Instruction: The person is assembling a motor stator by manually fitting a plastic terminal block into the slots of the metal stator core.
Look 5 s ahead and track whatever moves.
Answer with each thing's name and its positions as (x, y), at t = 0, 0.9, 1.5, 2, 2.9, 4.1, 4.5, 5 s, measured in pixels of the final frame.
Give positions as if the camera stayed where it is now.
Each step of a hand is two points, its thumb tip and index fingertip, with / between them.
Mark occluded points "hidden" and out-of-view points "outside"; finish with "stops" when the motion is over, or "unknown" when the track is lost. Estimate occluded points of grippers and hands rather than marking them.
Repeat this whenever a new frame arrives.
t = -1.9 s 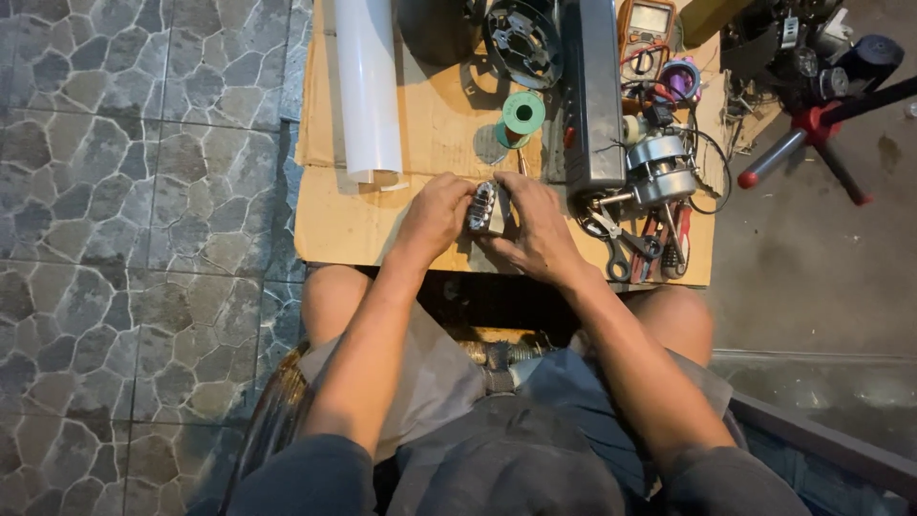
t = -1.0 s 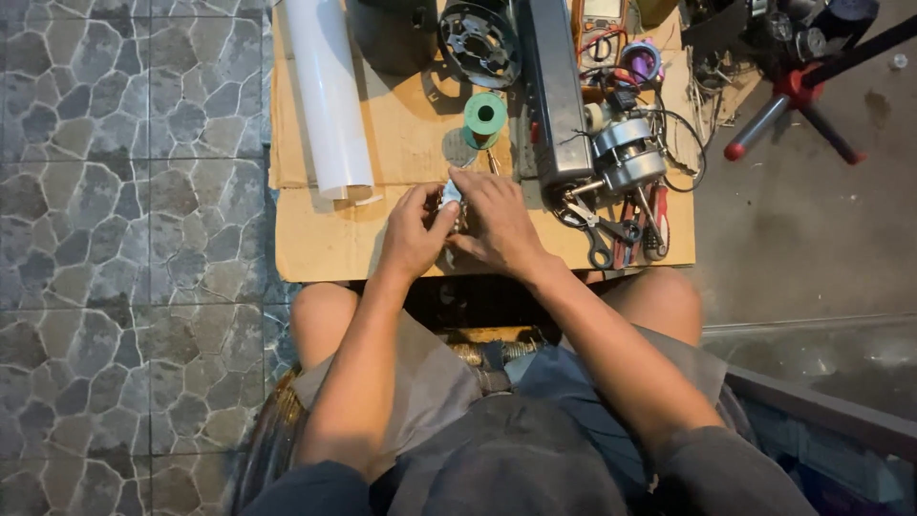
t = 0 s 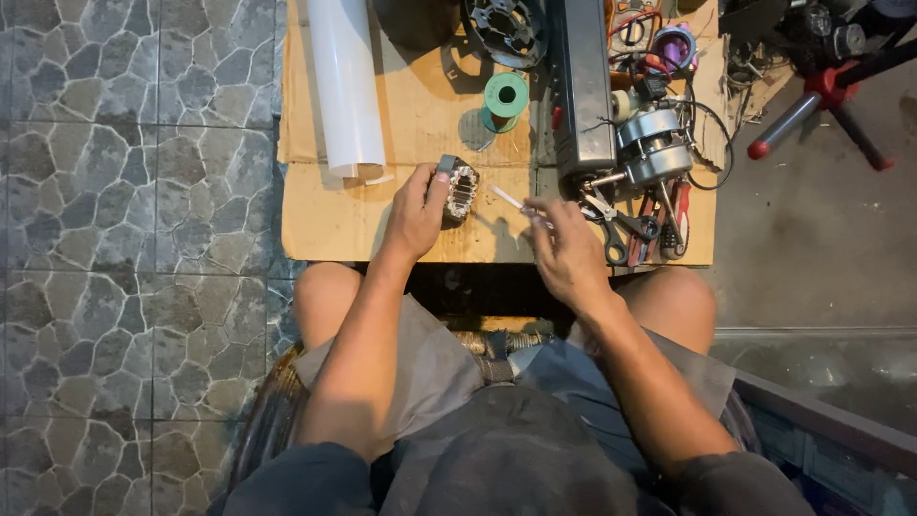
thin metal pick tool: (521, 206) (498, 201) (498, 200) (496, 196) (513, 164) (506, 148) stops
left hand: (441, 176)/(449, 180) (443, 177)/(448, 179) (444, 178)/(449, 179) (462, 186)/(453, 177) (447, 183)/(452, 181) (446, 192)/(448, 189) (443, 189)/(447, 188) (444, 185)/(445, 185)
right hand: (536, 225)/(527, 209) (523, 220)/(520, 207) (521, 218)/(518, 205) (521, 217)/(509, 201) (510, 204)/(507, 189) (495, 184)/(501, 180) (490, 189)/(499, 184) (489, 195)/(499, 199)

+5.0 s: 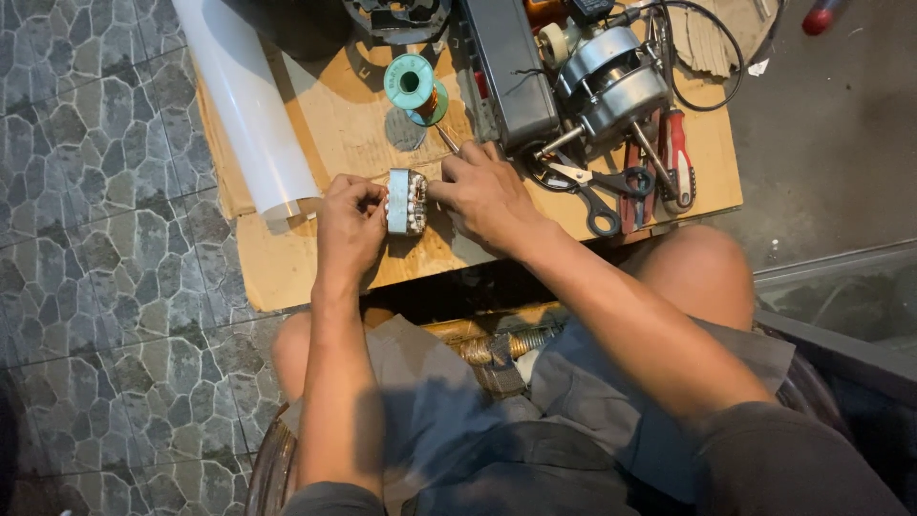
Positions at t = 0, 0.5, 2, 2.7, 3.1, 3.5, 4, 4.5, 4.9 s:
metal motor stator core with white slot inserts: (405, 202) (405, 201) (381, 176) (384, 164) stops
left hand: (386, 199)/(388, 198) (383, 201)/(381, 192) (406, 209)/(381, 148) (399, 192)/(382, 141) stops
right hand: (437, 197)/(449, 198) (446, 188)/(444, 188) (421, 189)/(418, 186) (421, 182)/(421, 180) (427, 184)/(427, 182) (426, 182)/(420, 178) (432, 184)/(430, 182) (426, 184)/(423, 184) (429, 186)/(432, 184)

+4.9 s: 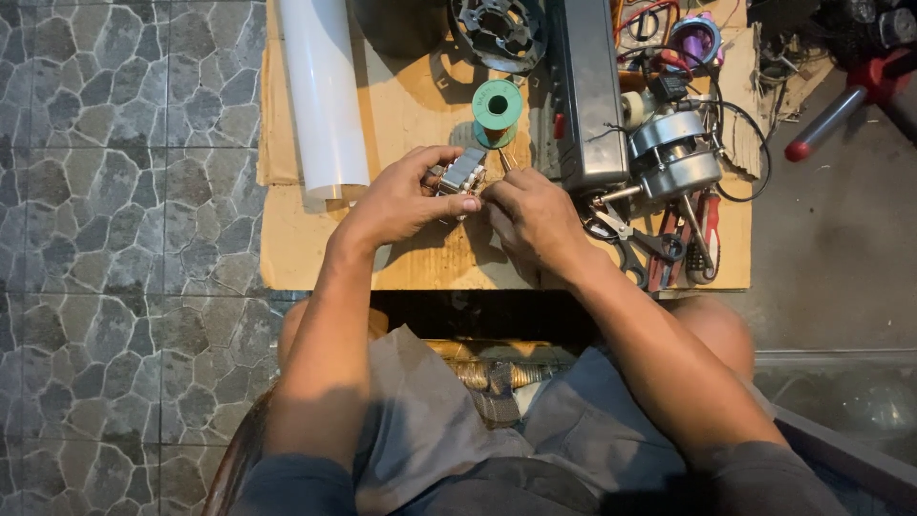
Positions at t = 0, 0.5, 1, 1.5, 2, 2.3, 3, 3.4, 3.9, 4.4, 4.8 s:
left hand: (475, 207)/(461, 153) (479, 209)/(463, 153) (479, 212)/(463, 156) (478, 203)/(461, 153) (476, 207)/(460, 153) (472, 206)/(458, 152) (459, 213)/(454, 156) (463, 216)/(455, 156) (461, 215)/(453, 156) (462, 182)/(449, 136) (461, 177)/(451, 137)

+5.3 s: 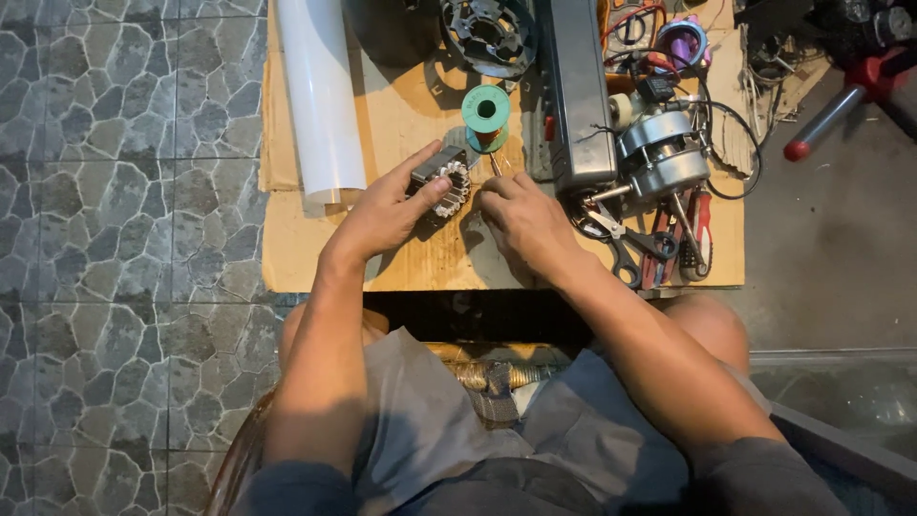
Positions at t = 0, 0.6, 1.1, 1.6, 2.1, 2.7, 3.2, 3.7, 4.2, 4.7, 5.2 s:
metal motor stator core with white slot inserts: (444, 182) (445, 184) (435, 190) (436, 205) (436, 209) (436, 211) (438, 208) (438, 207) (441, 193) stops
left hand: (451, 180)/(442, 142) (451, 174)/(443, 150) (442, 172)/(436, 154) (421, 210)/(426, 164) (438, 244)/(423, 177) (438, 242)/(421, 178) (439, 241)/(423, 176) (442, 238)/(425, 173) (445, 220)/(432, 161) (450, 212)/(441, 151) (453, 213)/(439, 152)
right hand: (488, 212)/(490, 214) (486, 210)/(491, 210) (477, 227)/(477, 221) (468, 244)/(459, 238) (471, 244)/(460, 238) (465, 246)/(458, 237) (470, 246)/(454, 232) (474, 244)/(465, 227) (479, 239)/(467, 213) (478, 237)/(467, 210) (474, 240)/(461, 203)

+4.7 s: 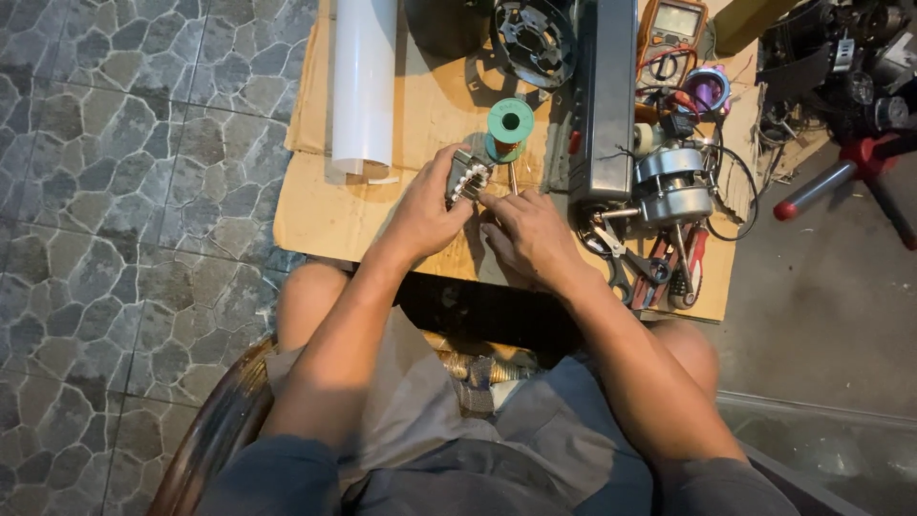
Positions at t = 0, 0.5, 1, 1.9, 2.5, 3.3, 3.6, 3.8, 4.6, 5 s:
left hand: (468, 201)/(471, 141) (470, 203)/(468, 143) (484, 201)/(475, 131) (451, 175)/(459, 164) (453, 179)/(465, 171) stops
right hand: (487, 231)/(481, 203) (482, 233)/(477, 195) (516, 227)/(531, 201) (519, 215)/(500, 190) (517, 210)/(501, 195) (514, 213)/(502, 202) stops

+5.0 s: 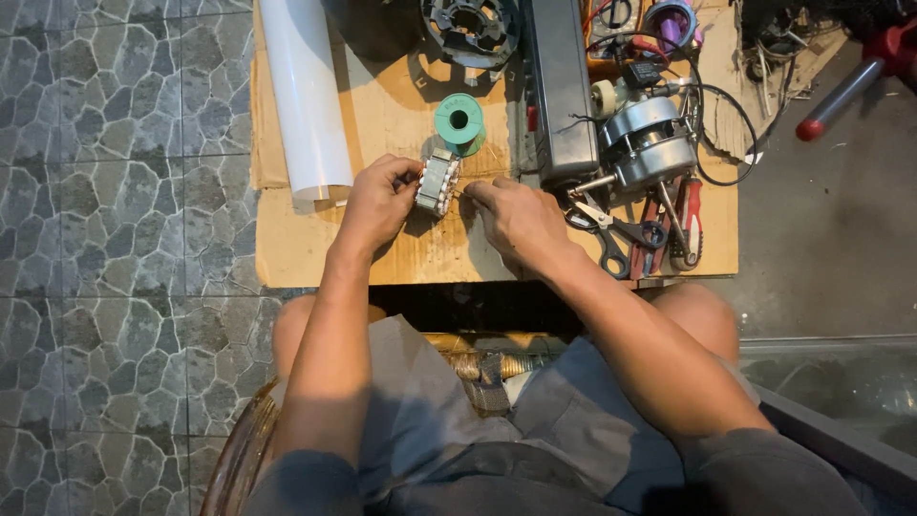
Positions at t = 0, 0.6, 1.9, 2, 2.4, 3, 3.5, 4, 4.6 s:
metal motor stator core with white slot inserts: (437, 183) (437, 182) (441, 180) (446, 177) (451, 191) (452, 193) (455, 193) (449, 190) (439, 186)
left hand: (417, 183)/(427, 171) (415, 183)/(426, 172) (419, 188)/(426, 179) (420, 187)/(429, 181) (431, 195)/(436, 178) (432, 187)/(428, 175) (434, 185)/(443, 184) (427, 183)/(432, 183) (404, 172)/(406, 166)
right hand: (481, 200)/(476, 200) (481, 199)/(477, 202) (493, 208)/(486, 181) (489, 197)/(476, 167) (453, 228)/(445, 149) (455, 228)/(458, 160) (450, 227)/(456, 172) (451, 225)/(454, 171) (435, 218)/(446, 169)

